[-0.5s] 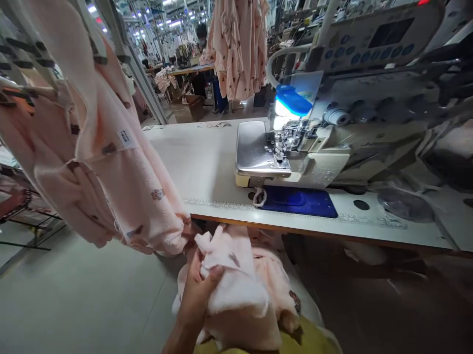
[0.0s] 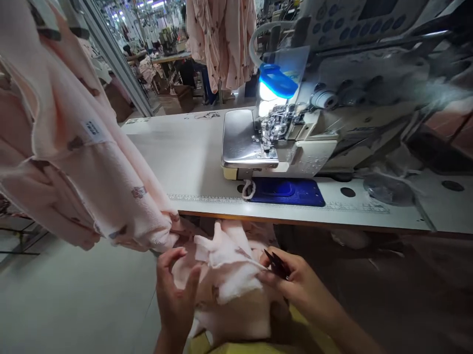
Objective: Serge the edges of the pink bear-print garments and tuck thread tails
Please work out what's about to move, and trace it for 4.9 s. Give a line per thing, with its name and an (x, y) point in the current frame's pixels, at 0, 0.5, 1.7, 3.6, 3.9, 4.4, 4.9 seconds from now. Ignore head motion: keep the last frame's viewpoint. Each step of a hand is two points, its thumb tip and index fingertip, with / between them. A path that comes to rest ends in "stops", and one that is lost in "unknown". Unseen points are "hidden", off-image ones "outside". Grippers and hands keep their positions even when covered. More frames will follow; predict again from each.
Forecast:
pink bear-print garment: (229, 280) (228, 275) (230, 275) (230, 265) (234, 265) stops
red thread snips: (277, 265) (284, 272) (285, 286) (332, 192) stops
white-handled pointed awl: hidden hidden hidden (325, 271) (306, 305) (300, 309) (302, 311)
left hand: (203, 261)/(188, 243) (247, 269)/(247, 280) (255, 282)/(243, 259) (258, 271)/(258, 268) (265, 277)/(264, 272) stops
right hand: (252, 268)/(262, 277) (260, 280)/(261, 277) (269, 281)/(288, 305) (296, 249)/(282, 238) (294, 291)/(283, 289) (300, 303)/(282, 298) (302, 305)/(282, 298)

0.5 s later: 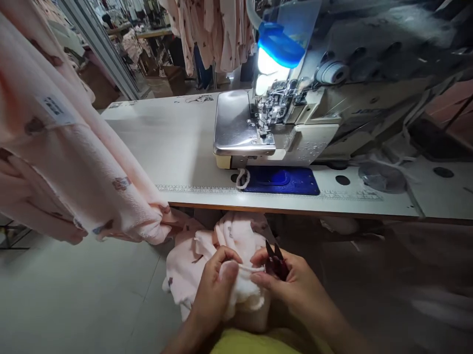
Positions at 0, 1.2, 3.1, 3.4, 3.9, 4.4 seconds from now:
pink bear-print garment: (220, 267) (222, 267) (223, 256) (226, 256) stops
red thread snips: (276, 262) (277, 275) (328, 181) stops
white-handled pointed awl: hidden hidden (322, 265) (299, 297) (293, 300) (295, 302)
left hand: (240, 261)/(239, 271) (247, 274)/(236, 250) (251, 262)/(251, 259) (257, 268)/(256, 262) stops
right hand: (253, 272)/(253, 268) (262, 272)/(279, 294) (291, 242)/(276, 230) (287, 282)/(275, 281) (292, 294)/(274, 290) (294, 296)/(275, 290)

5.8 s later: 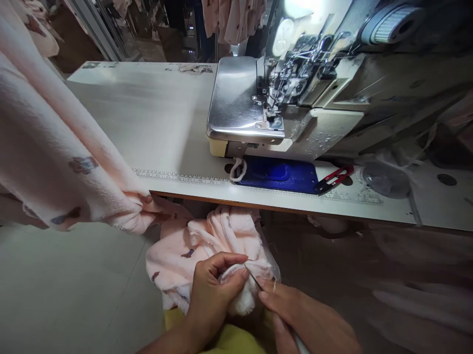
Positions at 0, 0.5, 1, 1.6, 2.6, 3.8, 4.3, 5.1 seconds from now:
pink bear-print garment: (213, 251) (212, 250) (212, 254) (213, 252) (214, 252) (218, 250) (211, 245) (227, 255)
white-handled pointed awl: hidden hidden hidden (289, 302) hidden (288, 314) (290, 302) (288, 280)
left hand: (245, 270)/(246, 260) (250, 271)/(246, 261) (238, 269)/(244, 277) (243, 278)/(244, 273) (245, 278)/(242, 271) (234, 290)/(244, 289) (222, 272)/(228, 270) (229, 245)/(233, 250)

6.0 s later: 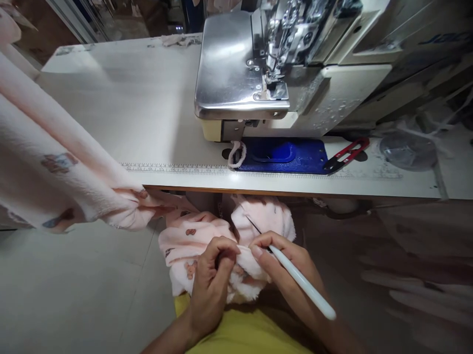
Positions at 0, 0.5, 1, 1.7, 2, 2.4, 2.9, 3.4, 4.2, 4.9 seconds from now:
white-handled pointed awl: (294, 271) (306, 291) (294, 305) (291, 301) (291, 301) (284, 303) (281, 302) (290, 300) (304, 297) (298, 295)
left hand: (230, 249)/(237, 254) (244, 256)/(245, 253) (244, 259)/(242, 250) (244, 257)/(246, 248) (245, 258)/(246, 249) (244, 259)/(245, 249) (248, 258)/(244, 249) (251, 258)/(249, 256) (247, 253)/(242, 269) (249, 258)/(249, 269)
right hand: (252, 246)/(251, 258) (278, 260)/(263, 244) (284, 293)/(264, 286) (284, 290)/(263, 286) (281, 288)/(260, 287) (282, 286)/(258, 285) (280, 289)/(257, 288) (279, 280)/(259, 282) (285, 275)/(266, 276) (277, 265)/(261, 260)

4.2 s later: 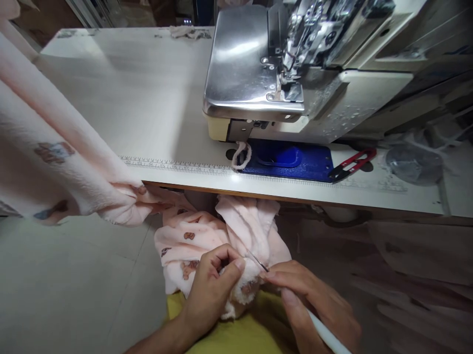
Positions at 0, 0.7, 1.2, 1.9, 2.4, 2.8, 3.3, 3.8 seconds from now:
pink bear-print garment: (222, 244) (223, 241) (226, 249) (227, 241) (231, 247) hidden (243, 271) (237, 265)
white-handled pointed awl: (305, 309) (297, 305) (319, 323) (382, 257) (398, 262) (428, 285) outside outside
left hand: (246, 257)/(239, 273) (248, 263)/(247, 274) (271, 298)/(259, 289) (248, 269)/(259, 261) (251, 287)/(255, 278) unknown
right hand: (285, 284)/(266, 284) (277, 272)/(260, 266) (266, 292)/(285, 301) (351, 220)/(342, 255) (380, 223)/(367, 251) unknown

